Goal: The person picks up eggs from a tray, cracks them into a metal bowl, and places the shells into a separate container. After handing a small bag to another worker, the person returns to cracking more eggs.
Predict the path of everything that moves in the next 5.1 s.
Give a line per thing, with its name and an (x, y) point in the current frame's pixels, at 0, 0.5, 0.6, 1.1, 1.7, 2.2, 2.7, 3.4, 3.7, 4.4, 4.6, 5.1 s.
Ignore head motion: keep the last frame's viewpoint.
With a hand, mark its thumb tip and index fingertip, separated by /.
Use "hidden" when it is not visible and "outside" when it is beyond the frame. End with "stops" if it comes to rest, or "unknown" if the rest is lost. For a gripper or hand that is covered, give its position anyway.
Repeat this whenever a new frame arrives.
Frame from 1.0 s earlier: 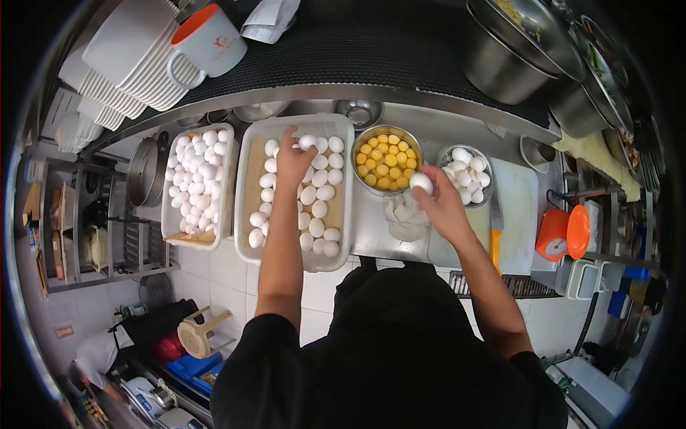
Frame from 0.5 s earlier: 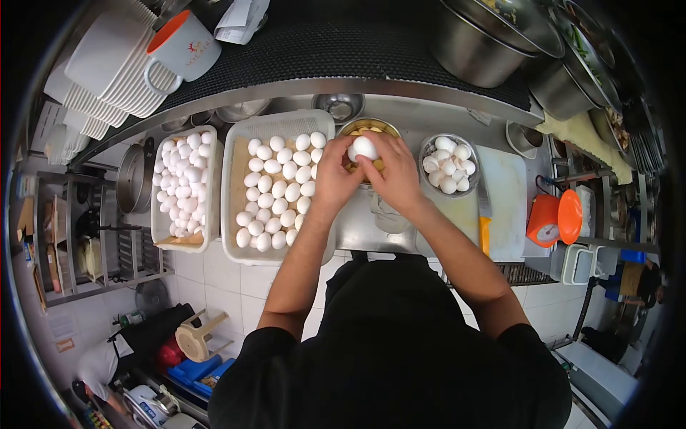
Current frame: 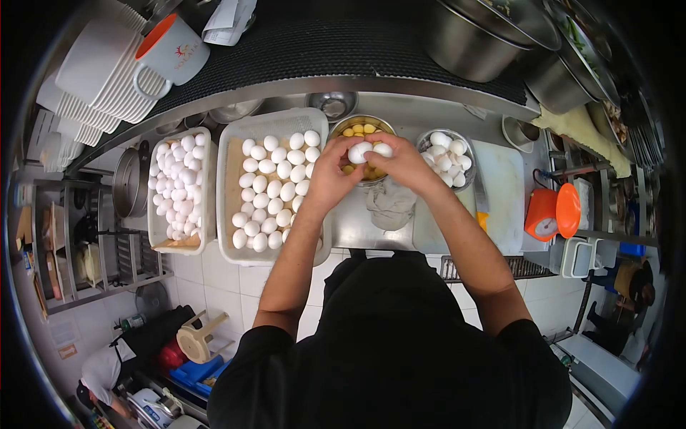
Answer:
white egg: (383, 151) (381, 151) (381, 151) (388, 150) (466, 171) (456, 168) (364, 185) (377, 179) (373, 139) (375, 154) (370, 155) (364, 153)
white egg: (359, 152) (360, 148) (361, 147) (369, 146) (445, 164) (441, 160) hidden hidden hidden hidden hidden hidden
white egg: (240, 220) (240, 220) (240, 220) (240, 220) (240, 220) (240, 220) (240, 220) (244, 210) (315, 159) (354, 160) (349, 162) (340, 162)
left hand: (363, 165)/(361, 140) (361, 157)/(354, 142) (361, 157)/(353, 141) (371, 159)/(368, 139) (440, 176)/(444, 152) (340, 180)/(332, 162) (253, 179)/(248, 163) (241, 219)/(238, 204) (323, 167)/(310, 147) (360, 169)/(355, 143) (366, 168)/(364, 146) (361, 161)/(357, 154)
right hand: (367, 155)/(366, 143) (364, 155)/(367, 139) (366, 155)/(368, 138) (384, 157)/(380, 135) (459, 169)/(466, 145) (448, 168)/(455, 154) (364, 195)/(361, 171) (373, 187)/(377, 166) (367, 156)/(376, 123) (374, 150)/(371, 148) (374, 149)/(371, 149) (367, 160)/(366, 146)

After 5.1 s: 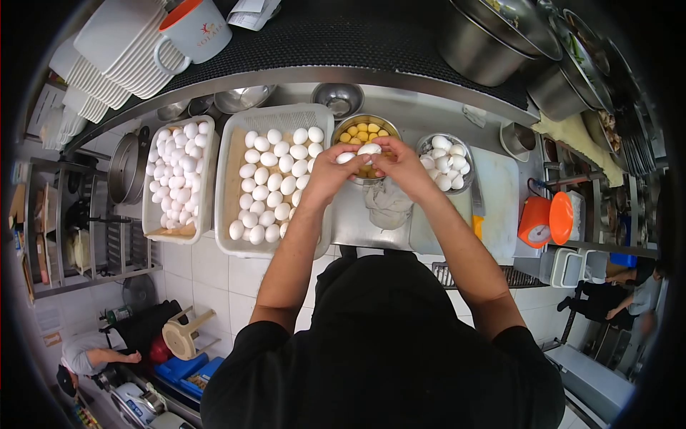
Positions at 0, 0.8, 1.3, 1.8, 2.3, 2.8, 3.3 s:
white egg: (370, 149) (365, 143) (377, 137) (433, 163) (429, 158) stops
white egg: (345, 158) (345, 152) (362, 148) (388, 168) (410, 187) (373, 219) (377, 215)
left hand: (367, 157)/(362, 150) (358, 151)/(351, 140) (375, 145)/(371, 128) (431, 172)/(433, 150) (421, 191)/(416, 165) (393, 224)/(381, 208) (385, 226)/(382, 205)
right hand: (372, 156)/(371, 143) (379, 149)/(374, 136) (413, 145)/(407, 128) (460, 151)/(458, 141) (440, 135)/(437, 122) (408, 156)/(407, 148) (417, 140)/(418, 133)

